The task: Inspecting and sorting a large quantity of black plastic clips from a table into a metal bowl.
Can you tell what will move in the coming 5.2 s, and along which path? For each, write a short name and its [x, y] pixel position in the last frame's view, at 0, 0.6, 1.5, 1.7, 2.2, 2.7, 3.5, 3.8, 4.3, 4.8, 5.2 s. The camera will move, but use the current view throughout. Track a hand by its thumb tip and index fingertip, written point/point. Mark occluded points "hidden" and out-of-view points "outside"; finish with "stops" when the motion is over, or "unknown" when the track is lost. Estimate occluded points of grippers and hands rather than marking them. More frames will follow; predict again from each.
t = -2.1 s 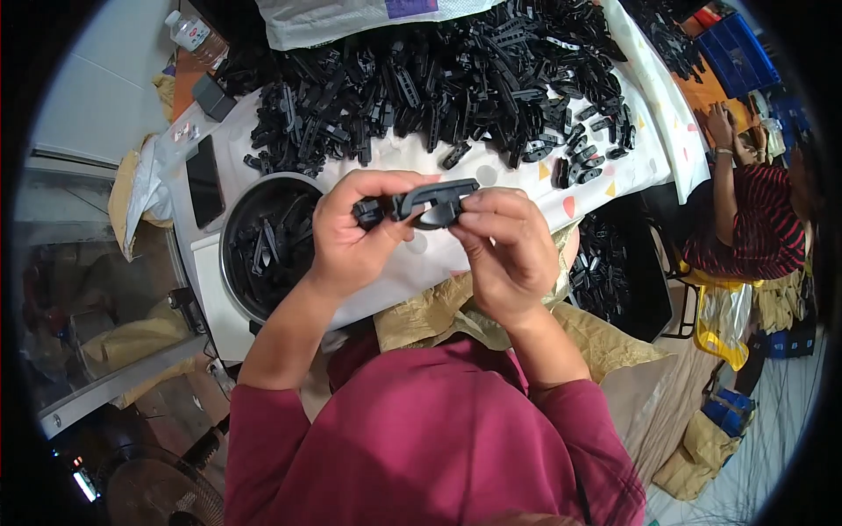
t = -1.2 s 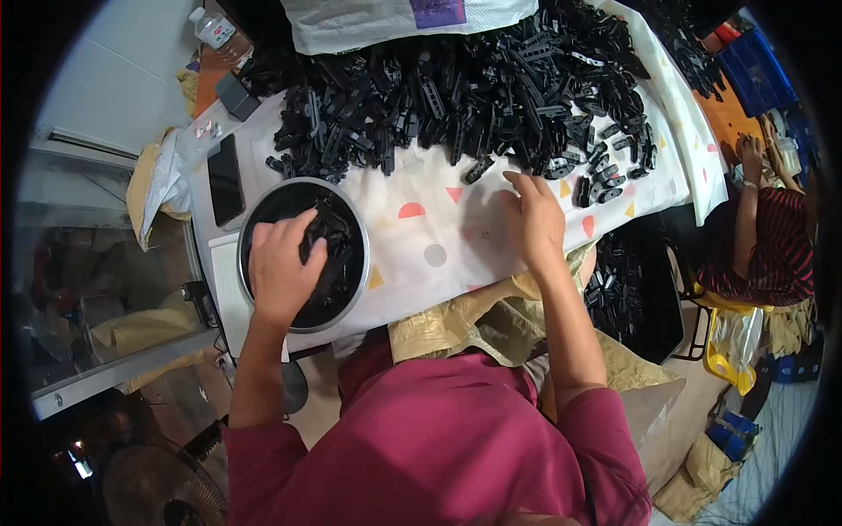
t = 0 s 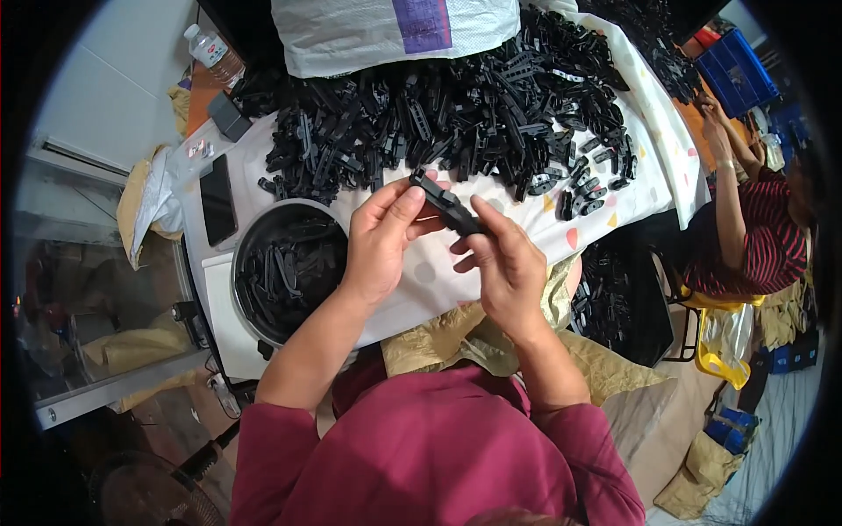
black plastic clip: [437, 197] [442, 233] hidden hidden hidden hidden hidden hidden hidden hidden hidden
small black clip piece: [466, 224] [477, 245] hidden hidden hidden hidden hidden hidden hidden hidden hidden
black plastic clip: hidden hidden hidden hidden [450, 168] [456, 196] [458, 218] [455, 225] [441, 236] [436, 240] [377, 178]
small black clip piece: hidden hidden hidden [507, 199] [506, 200] [471, 222] [466, 238] [464, 244] [455, 247] [449, 248] hidden
left hand: [411, 190]/[433, 175] [431, 265]/[430, 207] [428, 160]/[416, 148] [422, 168]/[413, 155] [447, 182]/[441, 167] [434, 143]/[468, 165] [446, 247]/[454, 202] [416, 250]/[439, 213] [455, 274]/[443, 221] [436, 273]/[439, 220] [386, 138]/[385, 141]
right hand: [472, 239]/[471, 202] [466, 253]/[472, 229] [516, 193]/[529, 177] [503, 207]/[512, 191] [500, 214]/[507, 199] [466, 250]/[492, 235] [476, 255]/[501, 249] [478, 253]/[497, 244] [468, 258]/[480, 231] [451, 271]/[465, 236] [588, 184]/[593, 164]

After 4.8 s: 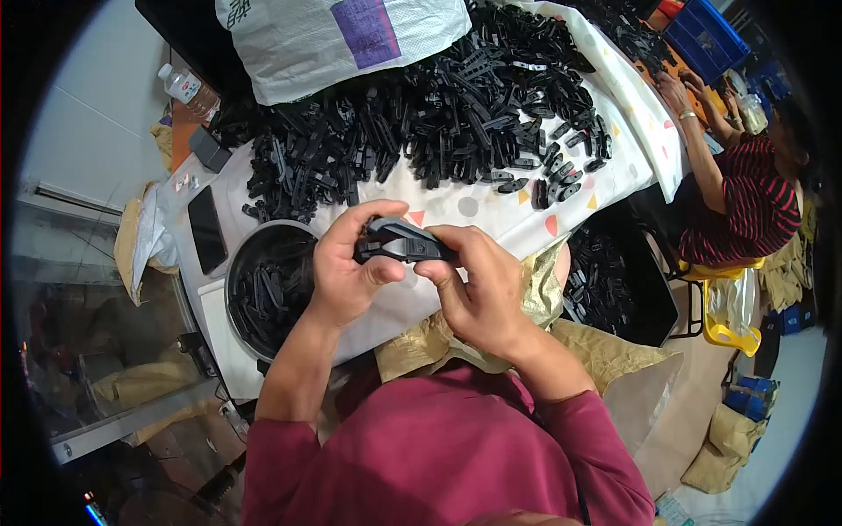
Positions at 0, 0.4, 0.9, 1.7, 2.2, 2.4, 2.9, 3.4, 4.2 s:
black plastic clip: [400, 241] [349, 190] hidden hidden hidden hidden hidden hidden hidden
black plastic clip: hidden hidden hidden [394, 190] [419, 227] [422, 233] [406, 249] hidden hidden
small black clip piece: hidden hidden [498, 201] [463, 216] [437, 232] [433, 242] [418, 254] hidden hidden
left hand: [398, 272]/[402, 222] [351, 151]/[352, 154] [433, 150]/[421, 148] [381, 203]/[374, 202] [426, 235]/[425, 218] [431, 271]/[420, 223] [416, 283]/[417, 230] [298, 261]/[279, 228] [410, 236]/[407, 218]
right hand: [421, 269]/[429, 234] [557, 168]/[561, 147] [497, 209]/[502, 197] [468, 235]/[469, 224] [446, 250]/[450, 224] [442, 257]/[453, 231] [420, 273]/[445, 235] [498, 199]/[498, 180] [446, 246]/[441, 219]

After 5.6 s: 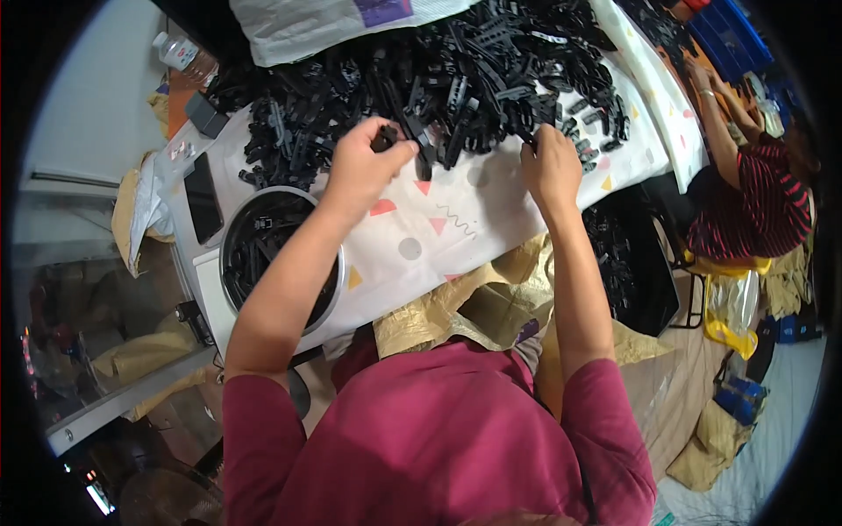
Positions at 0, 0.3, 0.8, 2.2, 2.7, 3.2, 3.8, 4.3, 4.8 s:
metal bowl: [279, 258] [279, 258] [279, 258] [279, 258] [279, 258] [279, 258] [279, 258] [291, 258] [311, 263]
black plastic clip: [385, 138] [384, 162] [401, 215] hidden hidden hidden hidden hidden hidden
small black clip piece: [531, 142] [477, 181] [421, 220] hidden hidden hidden hidden hidden hidden
black plastic clip: hidden hidden hidden hidden [421, 154] [415, 205] [332, 239] hidden hidden
small black clip piece: hidden hidden hidden [520, 172] [458, 165] [438, 214] [349, 243] hidden hidden
left hand: [415, 145]/[404, 146] [395, 171]/[381, 160] [416, 225]/[394, 200] [455, 147]/[439, 133] [442, 160]/[439, 141] [427, 234]/[410, 191] [331, 251]/[323, 212] [270, 263]/[254, 238] [322, 270]/[298, 249]
right hand: [530, 148]/[537, 138] [487, 184]/[503, 150] [448, 230]/[453, 213] [516, 177]/[521, 157] [470, 182]/[470, 159] [449, 225]/[465, 185] [375, 271]/[383, 219] [341, 255]/[339, 228] [380, 266]/[373, 231]

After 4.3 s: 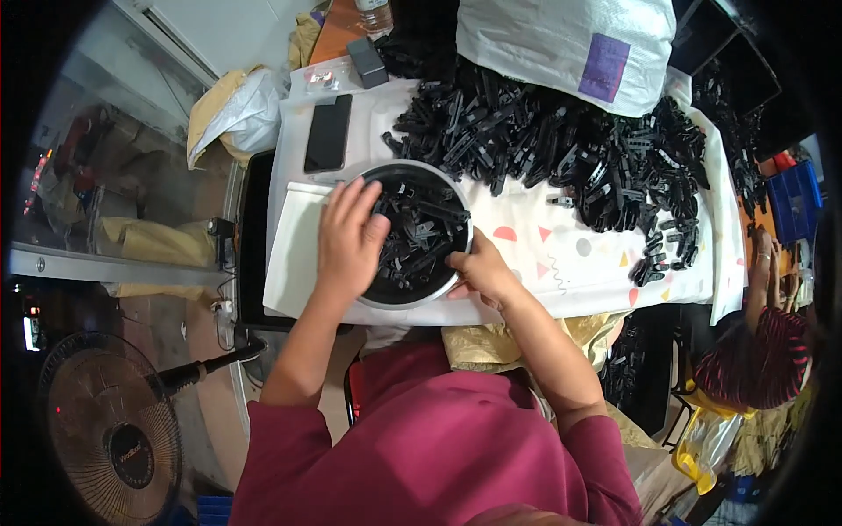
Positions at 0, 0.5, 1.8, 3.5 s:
metal bowl: [405, 234] [432, 248] [604, 378] [367, 235]
gold woven sack: [526, 345] [526, 345] [522, 351] [542, 350]
left hand: [399, 228]/[389, 197] [461, 261]/[452, 231] [529, 316]/[555, 302] [520, 199]/[524, 173]
right hand: [450, 256]/[453, 233] [486, 283]/[487, 251] [631, 393]/[651, 354] [635, 220]/[646, 205]

